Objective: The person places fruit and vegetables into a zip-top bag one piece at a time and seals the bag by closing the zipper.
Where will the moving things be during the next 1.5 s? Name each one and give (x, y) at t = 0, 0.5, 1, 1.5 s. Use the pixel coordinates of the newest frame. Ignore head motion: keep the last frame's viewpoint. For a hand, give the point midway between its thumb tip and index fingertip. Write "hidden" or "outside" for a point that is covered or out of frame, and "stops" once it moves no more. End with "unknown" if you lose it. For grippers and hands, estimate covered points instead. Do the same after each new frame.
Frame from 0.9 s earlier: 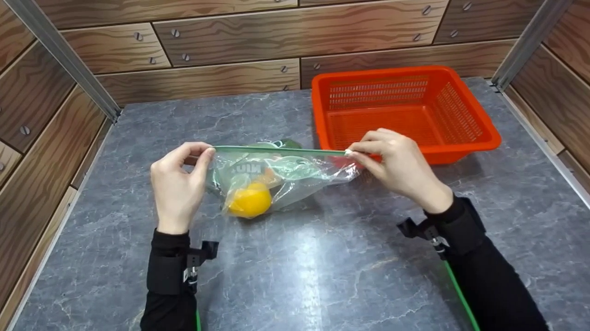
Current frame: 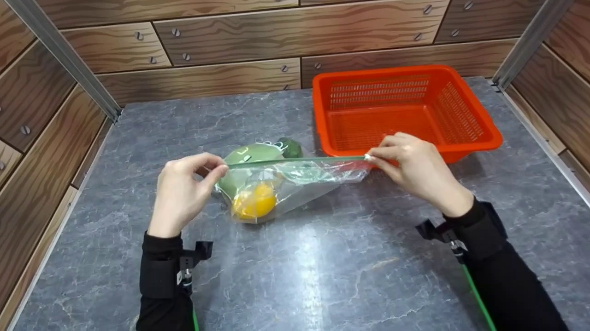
clear zip-top bag with green cartoon print, containing produce: (281, 179) (285, 187) (284, 192) (286, 193)
left hand: (237, 173) (253, 204) (263, 219) (264, 225)
right hand: (375, 165) (377, 188) (375, 200) (375, 201)

